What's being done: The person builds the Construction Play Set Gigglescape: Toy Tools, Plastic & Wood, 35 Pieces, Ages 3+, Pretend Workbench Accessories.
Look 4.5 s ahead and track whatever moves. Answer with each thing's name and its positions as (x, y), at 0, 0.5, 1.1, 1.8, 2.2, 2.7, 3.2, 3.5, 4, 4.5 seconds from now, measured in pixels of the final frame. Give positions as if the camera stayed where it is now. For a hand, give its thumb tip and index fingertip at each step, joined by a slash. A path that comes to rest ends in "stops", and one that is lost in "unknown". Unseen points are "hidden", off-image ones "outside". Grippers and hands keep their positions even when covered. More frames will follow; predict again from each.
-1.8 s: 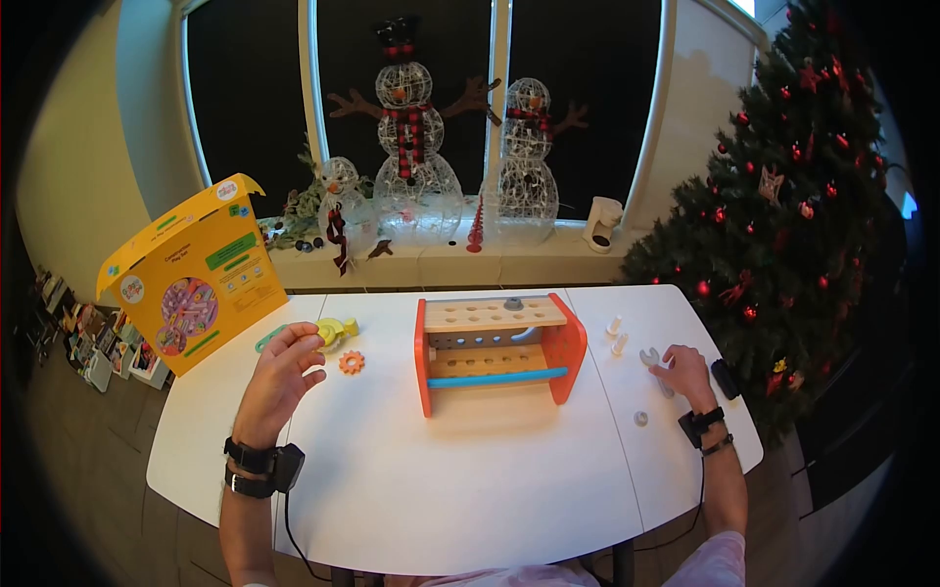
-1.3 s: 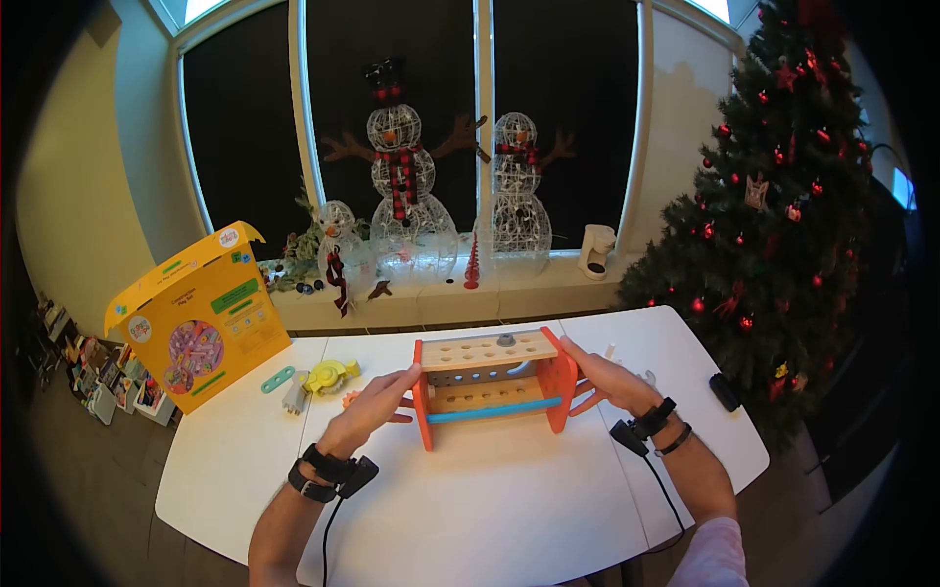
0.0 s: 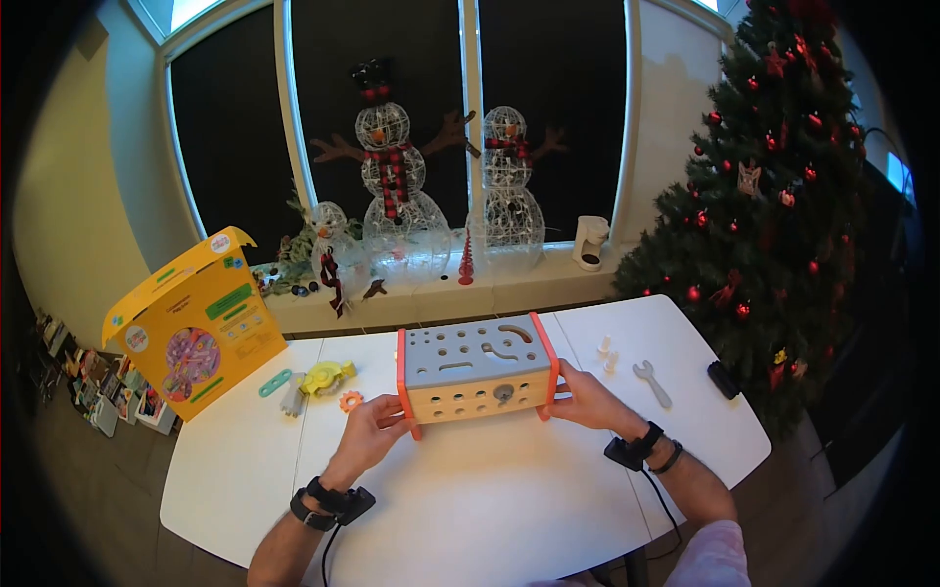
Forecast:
orange toy gear: (351, 401) (351, 401) (351, 401) (354, 401) (355, 393) (430, 410) (459, 396) (460, 398) (464, 398) (457, 400)
white toy bolt: (609, 365) (609, 365) (609, 365) (599, 369) (558, 398) (518, 419) (499, 423) (492, 421) (467, 418) (461, 415)
left hand: (412, 420)/(409, 398) (354, 399)/(347, 375) (325, 390)/(318, 373) (358, 405)/(350, 388) (357, 393)/(354, 390) (429, 412)/(427, 401) (447, 394)/(448, 382) (448, 396)/(448, 384) (452, 399)/(452, 387) (430, 379)/(421, 357)
right hand: (545, 407)/(541, 369) (626, 373)/(621, 355) (612, 359)/(614, 347) (599, 365)/(594, 358) (560, 399)/(560, 387) (526, 437)/(512, 419) (511, 422)/(494, 417) (505, 416)/(489, 414) (470, 429)/(463, 418) (460, 421)/(456, 379)

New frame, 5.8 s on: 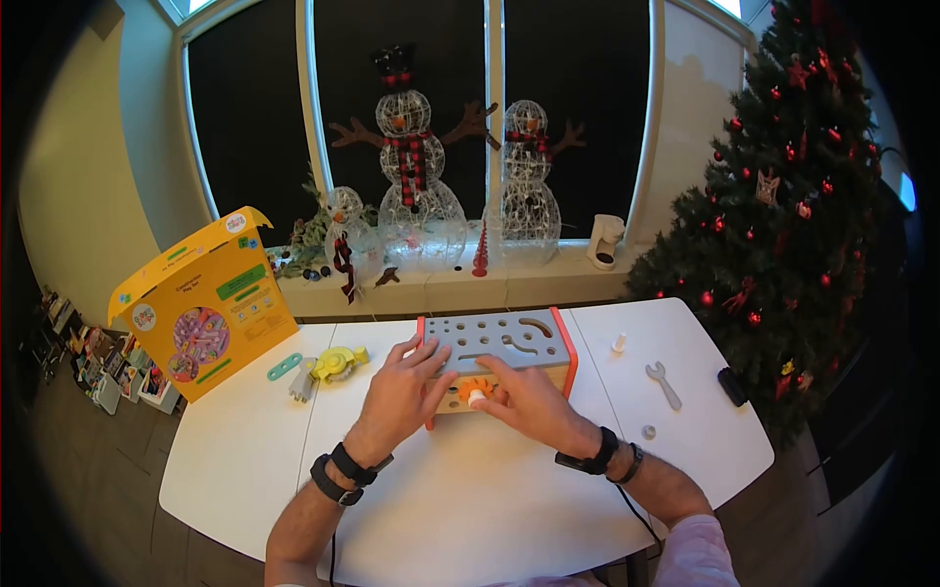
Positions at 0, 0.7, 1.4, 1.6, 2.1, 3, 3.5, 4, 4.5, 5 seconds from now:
white toy bolt: (620, 343) (620, 343) (620, 343) (620, 343) (596, 337) (555, 326) (551, 336) stops
right hand: (474, 400)/(477, 356) (534, 420)/(556, 422) (629, 352)/(626, 342) (629, 343)/(619, 328) (634, 348)/(626, 343) (555, 321)/(561, 307) (551, 335)/(556, 319) (549, 339)/(553, 320) (546, 341)/(557, 324) (546, 340)/(565, 329)

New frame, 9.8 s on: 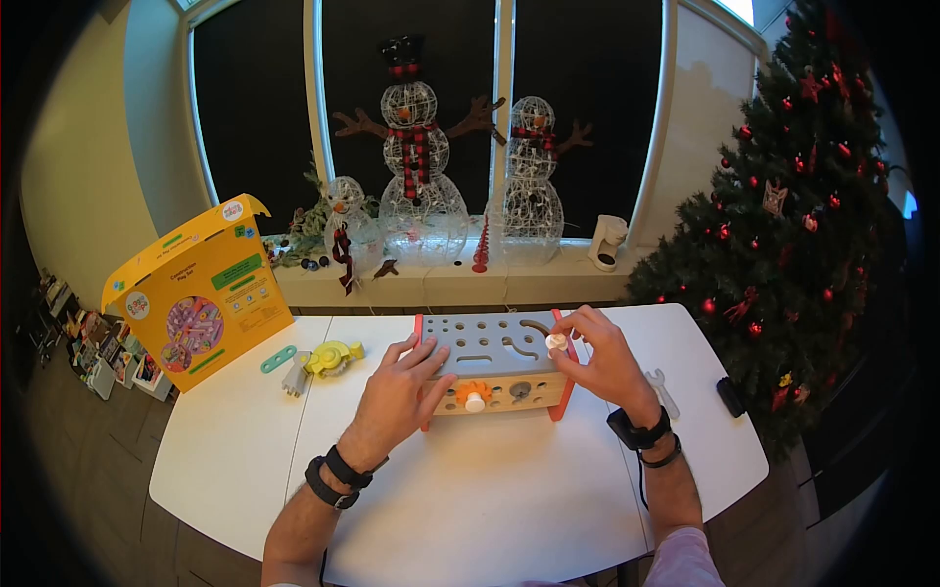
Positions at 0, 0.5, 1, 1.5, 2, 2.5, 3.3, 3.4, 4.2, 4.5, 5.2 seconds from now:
yellow and gray toy circular saw: (327, 361) (327, 361) (327, 361) (327, 361) (327, 361) (327, 361) (332, 366) (331, 343) (434, 288) (439, 301) (437, 306)
left hand: (449, 380)/(444, 347) (449, 380)/(444, 348) (449, 380)/(444, 349) (449, 380)/(444, 348) (442, 380)/(441, 346) (331, 370)/(300, 342) (302, 376)/(301, 351) (305, 364)/(302, 339) (429, 309)/(432, 270) (426, 316)/(430, 271) (426, 322)/(434, 305)
right hand: (558, 350)/(559, 332) (557, 350)/(560, 331) (558, 348)/(567, 316) (550, 373)/(555, 336) stops

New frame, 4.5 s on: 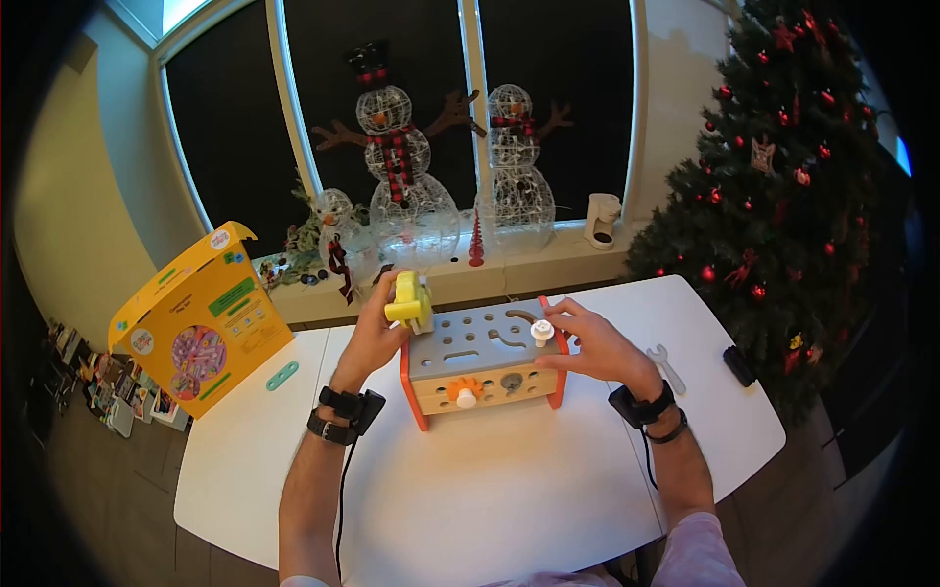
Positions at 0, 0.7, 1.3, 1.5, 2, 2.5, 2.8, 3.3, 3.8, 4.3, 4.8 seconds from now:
yellow and gray toy circular saw: (411, 302) (411, 308) (409, 310) (412, 316) (414, 324) (425, 326) stops
left hand: (411, 318)/(410, 273) (412, 323)/(419, 306) (418, 325)/(423, 301) (419, 332)/(419, 304) (425, 336)/(427, 311) (426, 342)/(424, 329) (428, 345)/(420, 340) stops
right hand: (537, 363)/(541, 327) (536, 363)/(543, 325) (539, 364)/(542, 323) (541, 364)/(539, 322) (558, 355)/(531, 294) (558, 344)/(528, 287) (555, 345)/(524, 283) (555, 342)/(525, 281) (556, 337)/(524, 286) (553, 334)/(519, 278) (603, 338)/(583, 307)

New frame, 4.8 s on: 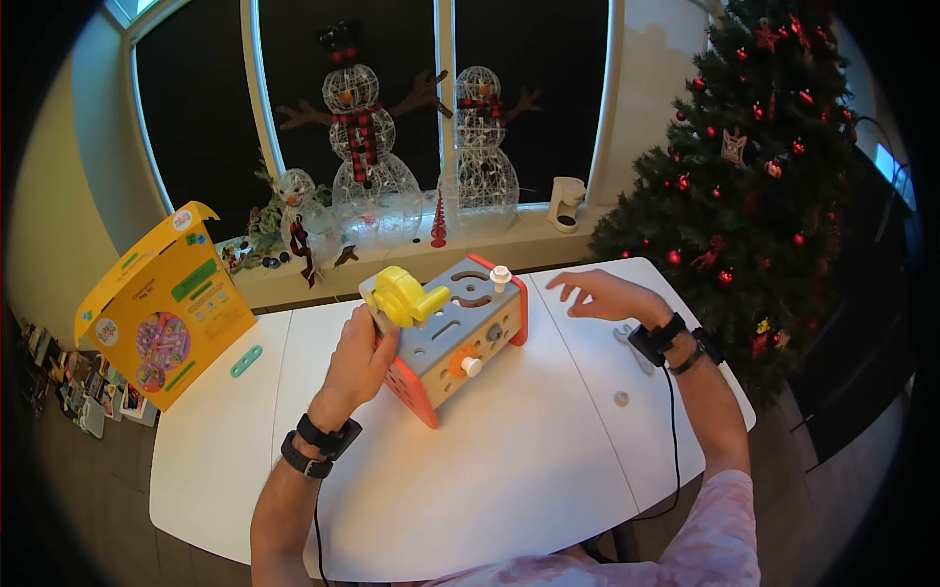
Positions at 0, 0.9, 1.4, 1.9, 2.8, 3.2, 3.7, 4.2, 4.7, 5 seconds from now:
small gray toy nut: (621, 398) (606, 363) (609, 363) (543, 384) (471, 396) stops
gray toy wrench: (632, 346) (632, 346) (632, 346) (632, 346) (632, 346) (616, 338) (603, 330) (510, 365) stops
left hand: (393, 324)/(387, 315) (393, 326)/(382, 317) (318, 354)/(296, 319) (400, 393)/(364, 306) (423, 398)/(376, 324) (438, 402)/(368, 315) stops
right hand: (571, 316)/(551, 286) (606, 372)/(604, 366) (607, 371)/(606, 365) (550, 386)/(546, 383) (498, 396)/(484, 388) (599, 332)/(601, 321) (601, 334)/(601, 317) (543, 371)/(549, 357) (526, 375)/(526, 364) (525, 373)/(522, 364)

